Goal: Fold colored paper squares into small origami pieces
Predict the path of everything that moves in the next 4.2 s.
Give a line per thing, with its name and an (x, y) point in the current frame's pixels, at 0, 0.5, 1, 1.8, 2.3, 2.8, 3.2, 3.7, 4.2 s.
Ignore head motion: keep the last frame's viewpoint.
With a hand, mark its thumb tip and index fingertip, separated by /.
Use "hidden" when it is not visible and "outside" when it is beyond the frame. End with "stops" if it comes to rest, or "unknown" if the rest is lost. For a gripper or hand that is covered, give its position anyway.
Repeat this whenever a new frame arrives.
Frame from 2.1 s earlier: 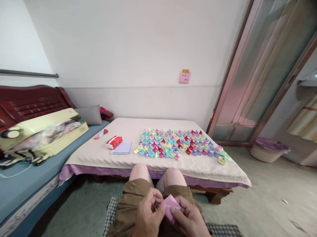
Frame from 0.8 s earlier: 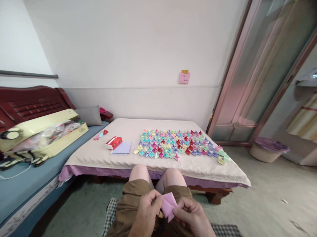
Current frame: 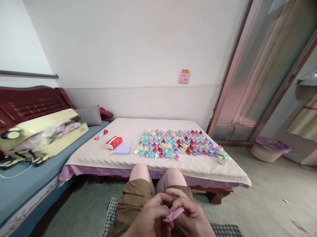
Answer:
pink origami paper: (174, 214) (170, 207) (171, 217) (172, 213) (173, 214) (173, 214) (172, 214) (174, 217) (172, 212)
left hand: (170, 207)/(172, 201) (170, 204)/(168, 208) (169, 207)/(169, 214) (170, 214)/(168, 204) (172, 214)/(171, 205) (171, 211)/(171, 216) (173, 212)/(170, 219) (172, 207)/(169, 218) (169, 206)/(168, 204)
right hand: (172, 213)/(172, 213) (171, 207)/(171, 208) (174, 211)/(173, 215) (180, 213)/(173, 207) (177, 213)/(174, 218) (177, 213)/(175, 219) (174, 213)/(173, 221) (177, 206)/(182, 220) (178, 202)/(184, 217)

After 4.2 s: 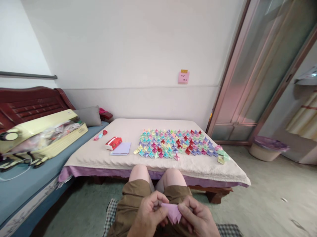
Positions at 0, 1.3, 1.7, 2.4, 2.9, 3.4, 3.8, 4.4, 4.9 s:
pink origami paper: (172, 212) (173, 219) (173, 217) (173, 216) (174, 219) (171, 214) (170, 209) (171, 209) (169, 211)
left hand: (169, 206)/(168, 205) (173, 214)/(173, 218) (170, 211)/(170, 214) (171, 211)/(169, 215) (175, 213)/(169, 216) (173, 210)/(165, 213) (172, 210)/(165, 211) (174, 210)/(170, 210) (166, 207)/(169, 207)
right hand: (178, 202)/(184, 217) (176, 204)/(175, 218) (175, 212)/(174, 215) (178, 219)/(176, 224) (178, 222)/(180, 220) (169, 210)/(177, 216) (168, 209)/(175, 212) (173, 211)/(173, 216) (172, 216)/(167, 218)

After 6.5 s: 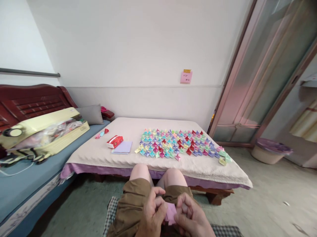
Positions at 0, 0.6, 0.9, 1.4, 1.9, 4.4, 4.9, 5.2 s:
pink origami paper: (170, 213) (173, 212) (178, 211) (171, 210) (172, 212) (173, 211) stops
left hand: (166, 199)/(164, 194) (170, 202)/(169, 193) (172, 201)/(173, 205) (173, 206)/(171, 207) (172, 208)/(173, 209) (171, 209)/(170, 209) (166, 213)/(175, 214) (168, 211)/(173, 213)
right hand: (174, 212)/(178, 209) (176, 212)/(173, 204) (177, 211)/(176, 215) (175, 213)/(172, 212) (174, 209)/(176, 213) (179, 208)/(184, 222) (178, 203)/(184, 219) (180, 200)/(183, 222)

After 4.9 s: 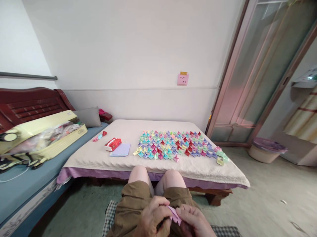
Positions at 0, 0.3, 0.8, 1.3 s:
pink origami paper: (174, 215) (173, 212) (170, 212) (171, 208)
left hand: (165, 215)/(174, 216) (166, 213)/(171, 215) (165, 210)/(169, 212) (159, 201)/(162, 207)
right hand: (176, 204)/(182, 221) (178, 202)/(182, 224) (176, 213)/(172, 217) (185, 210)/(184, 218)

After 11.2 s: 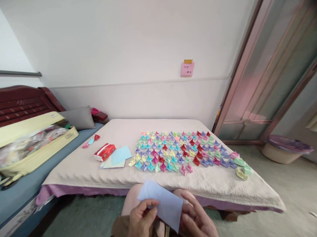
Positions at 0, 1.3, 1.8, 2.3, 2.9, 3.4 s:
lavender paper square: (162, 203) (164, 209) (169, 211) (174, 223) (171, 232) outside
right hand: (185, 214)/(181, 195) (182, 215)/(188, 226) unknown

